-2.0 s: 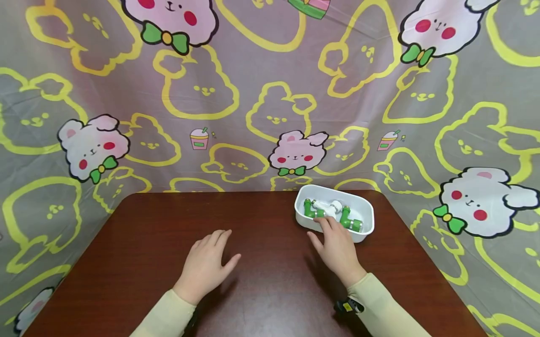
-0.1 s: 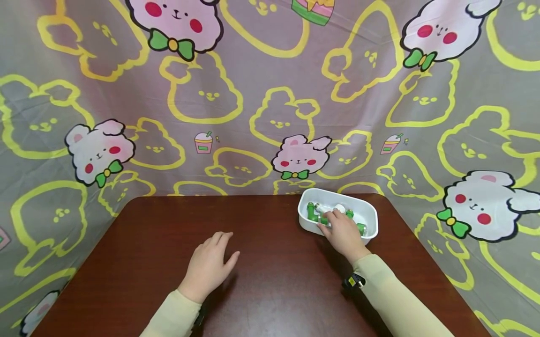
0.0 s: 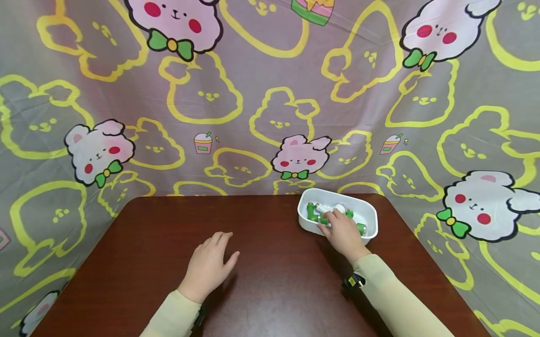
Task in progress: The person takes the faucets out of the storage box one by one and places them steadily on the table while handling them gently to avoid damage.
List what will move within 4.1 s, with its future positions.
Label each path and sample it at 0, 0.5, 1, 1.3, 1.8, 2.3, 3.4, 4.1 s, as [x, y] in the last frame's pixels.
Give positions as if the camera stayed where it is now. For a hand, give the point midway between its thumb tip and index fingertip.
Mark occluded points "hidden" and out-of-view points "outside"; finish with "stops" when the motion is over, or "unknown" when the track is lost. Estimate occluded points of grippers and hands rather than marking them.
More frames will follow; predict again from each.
left hand: [234, 244] [231, 244] [231, 244] [231, 245] [231, 245] [230, 247] [238, 245] [249, 240]
right hand: [321, 223] [320, 228] [322, 229] [324, 229] [324, 230] [323, 232] [318, 236] [315, 237]

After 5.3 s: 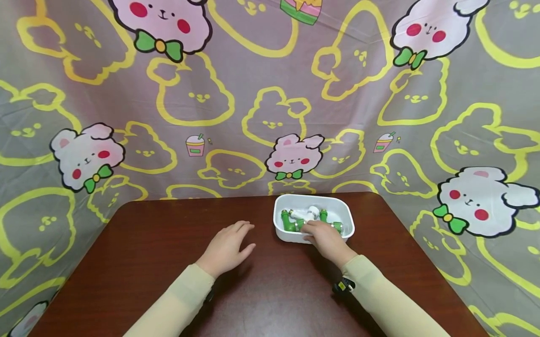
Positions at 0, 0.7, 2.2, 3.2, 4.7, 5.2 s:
white plastic storage box: [314, 219] [307, 221] [300, 226] stops
left hand: [253, 236] [262, 237] [267, 245] [265, 246] [260, 230] [261, 229]
right hand: [302, 238] [296, 242] [292, 247] [310, 226] [331, 214] [331, 215]

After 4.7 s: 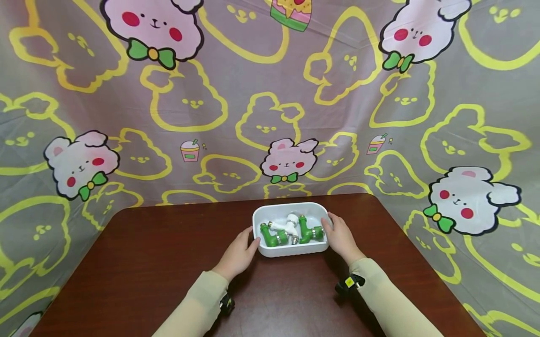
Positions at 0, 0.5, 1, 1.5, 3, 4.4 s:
white plastic storage box: [292, 229] [292, 229] [289, 230] [283, 230] [267, 231] [265, 230]
left hand: [255, 233] [257, 232] [254, 232] [248, 232] [229, 232] [226, 230]
right hand: [326, 216] [326, 217] [324, 218] [318, 218] [304, 217] [302, 219]

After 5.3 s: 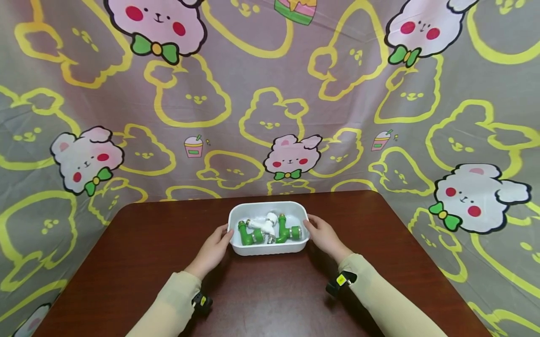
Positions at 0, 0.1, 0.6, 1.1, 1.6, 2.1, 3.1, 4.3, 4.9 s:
white plastic storage box: [268, 228] [269, 229] [268, 231] [269, 234] [269, 236] [269, 238] stops
left hand: [230, 227] [229, 228] [229, 232] [229, 235] [230, 237] [229, 240] [228, 244] [228, 247] [229, 249]
right hand: [305, 219] [305, 220] [306, 222] [307, 225] [307, 227] [308, 229] stops

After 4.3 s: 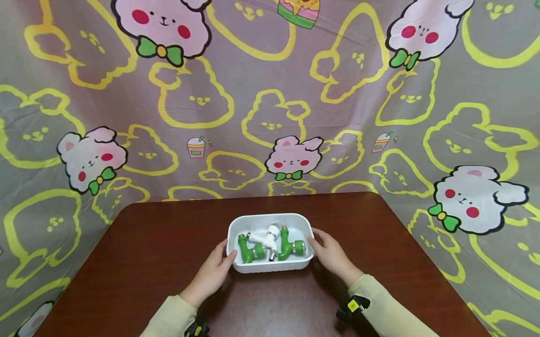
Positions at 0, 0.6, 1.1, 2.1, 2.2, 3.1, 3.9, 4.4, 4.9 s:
left hand: [230, 246] [231, 248] [236, 242] [243, 245] stops
right hand: [310, 235] [311, 232] [311, 227] [298, 225] [296, 227] [292, 231] [294, 245] [295, 250] [295, 250]

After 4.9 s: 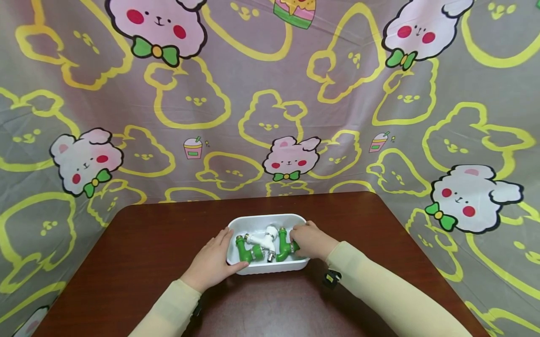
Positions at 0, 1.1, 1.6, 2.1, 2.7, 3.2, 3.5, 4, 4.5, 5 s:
green faucet: [286, 246] [284, 245] [285, 244] [289, 233] [307, 219] [320, 215] [324, 216] [322, 221] stops
right hand: [293, 251] [287, 246] [286, 244] [291, 235] [311, 222] [324, 217] [327, 216] [325, 222] [323, 224] [322, 225]

